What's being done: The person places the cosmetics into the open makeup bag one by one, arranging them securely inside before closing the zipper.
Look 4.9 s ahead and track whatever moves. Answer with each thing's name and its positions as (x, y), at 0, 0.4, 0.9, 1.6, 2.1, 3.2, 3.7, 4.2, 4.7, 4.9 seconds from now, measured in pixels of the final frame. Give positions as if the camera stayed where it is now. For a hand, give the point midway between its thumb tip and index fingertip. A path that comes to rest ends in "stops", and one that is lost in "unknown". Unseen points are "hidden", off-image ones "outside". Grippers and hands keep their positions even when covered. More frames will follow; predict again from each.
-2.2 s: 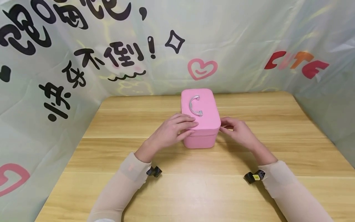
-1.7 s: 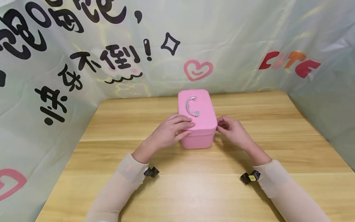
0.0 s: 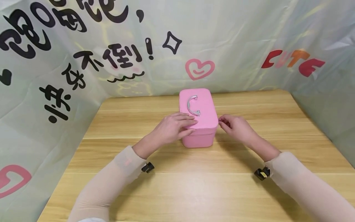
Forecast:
left hand: (198, 127) (198, 127) (198, 127) (198, 126) (199, 127) (199, 127) (196, 127) (190, 115) stops
right hand: (222, 123) (223, 123) (225, 126) (223, 137) (215, 141) (192, 146) (202, 139) (204, 128) (204, 127) (208, 128)

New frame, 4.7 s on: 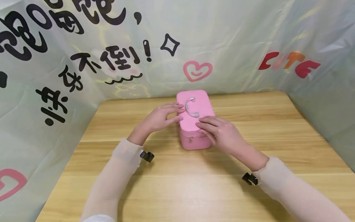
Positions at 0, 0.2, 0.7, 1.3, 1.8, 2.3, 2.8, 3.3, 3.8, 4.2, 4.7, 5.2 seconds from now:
left hand: (186, 115) (186, 117) (188, 121) (193, 127) (182, 119) (183, 121) stops
right hand: (202, 129) (206, 129) (211, 127) (221, 120) (210, 129) (214, 127) (218, 123) (223, 119) (225, 123) (224, 122) (225, 124) (227, 123)

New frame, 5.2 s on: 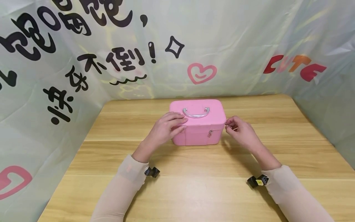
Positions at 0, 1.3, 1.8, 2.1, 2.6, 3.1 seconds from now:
right hand: (230, 126) (233, 125) (233, 129) (229, 134) (219, 137) (227, 132)

